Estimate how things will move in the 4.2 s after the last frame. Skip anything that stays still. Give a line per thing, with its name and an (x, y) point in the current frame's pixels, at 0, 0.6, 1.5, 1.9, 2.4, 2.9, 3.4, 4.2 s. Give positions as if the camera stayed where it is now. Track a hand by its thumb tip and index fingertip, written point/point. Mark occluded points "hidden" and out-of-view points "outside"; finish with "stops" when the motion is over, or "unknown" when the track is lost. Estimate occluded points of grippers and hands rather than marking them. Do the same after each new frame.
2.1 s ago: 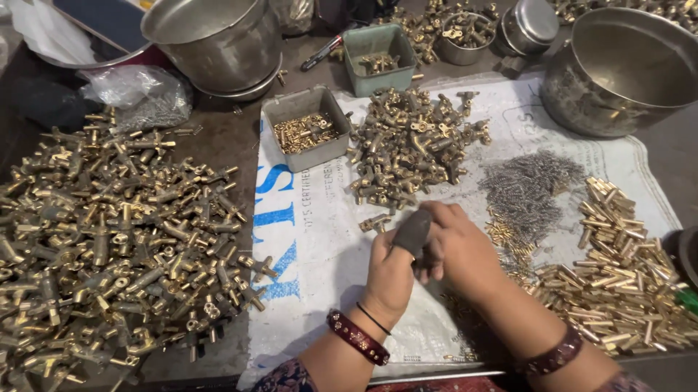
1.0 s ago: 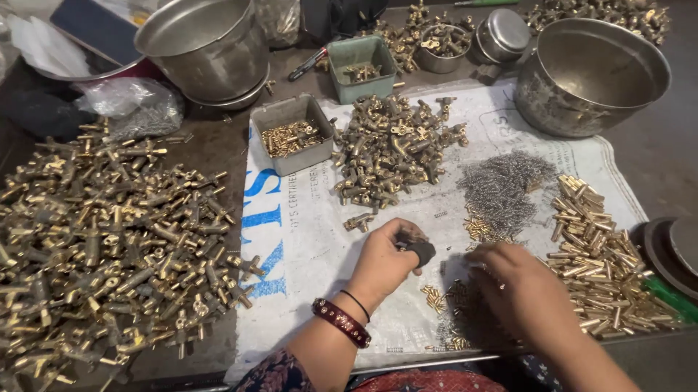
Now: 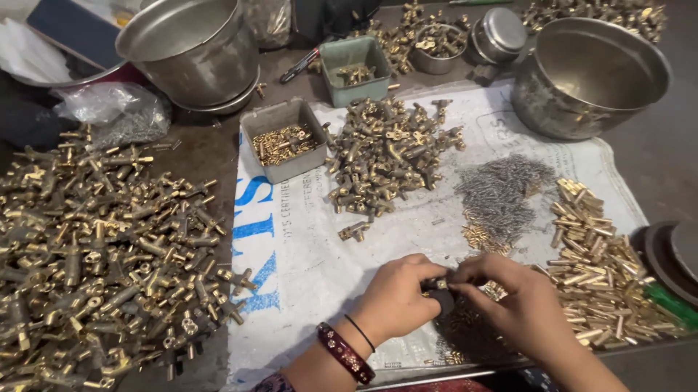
brass valve body: (435, 283) (441, 285) (442, 282) (438, 289) (422, 314) (421, 293) (419, 288) (421, 303)
short brass rod: hidden hidden (461, 270) (448, 279) hidden hidden hidden hidden
left hand: (436, 300)/(447, 275) (447, 305)/(452, 284) (440, 302)/(454, 279) (440, 308)/(456, 294) (444, 293)/(456, 295) (431, 254)/(437, 289) (424, 245)/(436, 285) (435, 265)/(444, 292)
right hand: (464, 291)/(462, 276) (466, 292)/(465, 280) (484, 264)/(475, 249) (472, 272)/(458, 262) (466, 290)/(458, 269) (476, 277)/(462, 259) (466, 278)/(462, 263) (452, 282)/(456, 272)

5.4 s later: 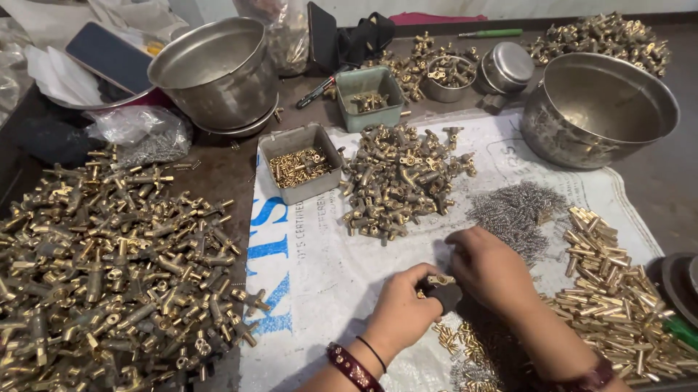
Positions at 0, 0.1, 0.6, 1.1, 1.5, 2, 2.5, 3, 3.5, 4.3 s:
brass valve body: (438, 282) (436, 284) (447, 300) (435, 283) (438, 292) (441, 287) (473, 369) (451, 307) (450, 305) (431, 306)
left hand: (449, 295)/(447, 283) (445, 298)/(445, 283) (449, 320)/(462, 302) (450, 299)/(459, 288) (445, 308)/(453, 296) (453, 304)/(461, 296) (461, 388)/(486, 381) (465, 324)/(464, 320) (457, 322)/(462, 313) (443, 269)/(452, 302)
right hand: (456, 260)/(453, 245) (462, 268)/(454, 251) (470, 306)/(475, 296) (558, 290)/(565, 271) (556, 289)/(557, 272) (466, 265)/(467, 256) (411, 257)/(409, 245) (483, 296)/(470, 285) (469, 306)/(469, 280) (483, 254)/(482, 243)

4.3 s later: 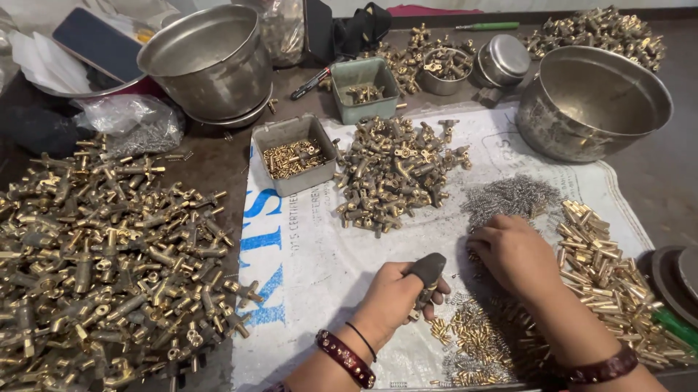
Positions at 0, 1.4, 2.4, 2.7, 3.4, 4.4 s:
brass valve body: hidden (435, 192) (434, 281) (423, 272) (435, 282) (433, 290)
left hand: (435, 260)/(444, 293) (443, 280)/(449, 296) (437, 297)/(450, 275) (442, 285)/(446, 273) (438, 301)/(446, 278) (437, 273)/(450, 284)
right hand: (475, 246)/(475, 236) (442, 201)/(445, 191) (458, 280)/(458, 268) (544, 245)/(555, 237) (467, 277)/(459, 267) (498, 260)/(493, 246)

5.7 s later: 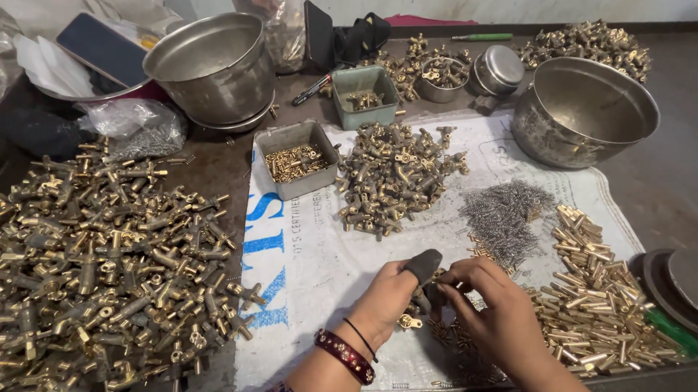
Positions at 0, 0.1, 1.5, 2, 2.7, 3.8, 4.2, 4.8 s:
bunch of brass valve bodies: (383, 208) (383, 208) (383, 208) (392, 194) (412, 238) stops
brass valve body: hidden hidden hidden hidden hidden (367, 225) (432, 283) (409, 289)
left hand: (427, 260)/(438, 280) (427, 262)/(438, 279) (253, 217)/(249, 186) (370, 219)/(362, 182) (371, 275)/(366, 245) (366, 239)/(368, 221) (428, 305)/(437, 248) (428, 305)/(411, 288)
right hand: (446, 292)/(453, 278) (448, 294)/(454, 279) (501, 322)/(502, 316) (495, 330)/(495, 323) (515, 315)/(515, 304) (466, 249)/(467, 237) (458, 285)/(454, 273) (554, 241)/(556, 227)

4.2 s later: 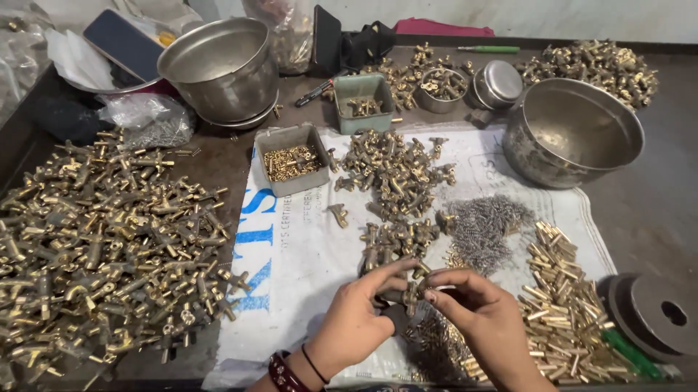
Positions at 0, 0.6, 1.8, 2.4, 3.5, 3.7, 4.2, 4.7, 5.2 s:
brass valve body: (407, 294) (386, 297) (411, 299) (401, 300) (391, 297) (392, 301) (385, 295) hidden hidden
brass valve body: hidden hidden hidden hidden hidden hidden hidden (396, 273) (409, 310)
left hand: (398, 315)/(413, 262) (402, 314)/(388, 296) (423, 315)/(422, 301) (408, 284)/(417, 300) (388, 268)/(402, 278) (393, 272)/(405, 284) (393, 270)/(400, 287) (405, 291)/(414, 285) (414, 330)/(429, 320)
right hand: (433, 298)/(431, 286) (537, 263)/(541, 249) (430, 291)/(430, 287) (448, 274)/(447, 266) (404, 292)/(406, 281) (407, 298)/(411, 287) (438, 283)/(441, 270) (445, 274)/(446, 260) (460, 294)/(455, 278)

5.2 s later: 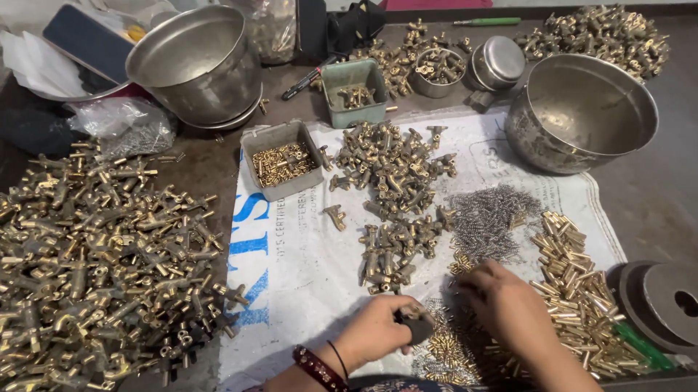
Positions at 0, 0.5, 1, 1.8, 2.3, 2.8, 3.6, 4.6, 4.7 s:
brass valve body: (413, 313) (414, 308) (411, 312) (400, 282) (405, 305) (402, 314) (392, 309) hidden hidden
left hand: (420, 333)/(434, 322) (411, 327)/(428, 323) (410, 331)/(424, 325) (410, 297)/(419, 282) (405, 321)/(417, 308) (411, 300)/(418, 317) (391, 281)/(404, 293) (410, 315)/(420, 303) (413, 316)/(421, 313)
right hand: (465, 294)/(460, 277) (451, 300)/(452, 286) (435, 322)/(423, 305) (494, 285)/(497, 270) (424, 296)/(426, 290) (431, 302)/(429, 291) (411, 312)/(412, 302) (441, 281)/(437, 261) (443, 283)/(445, 265)

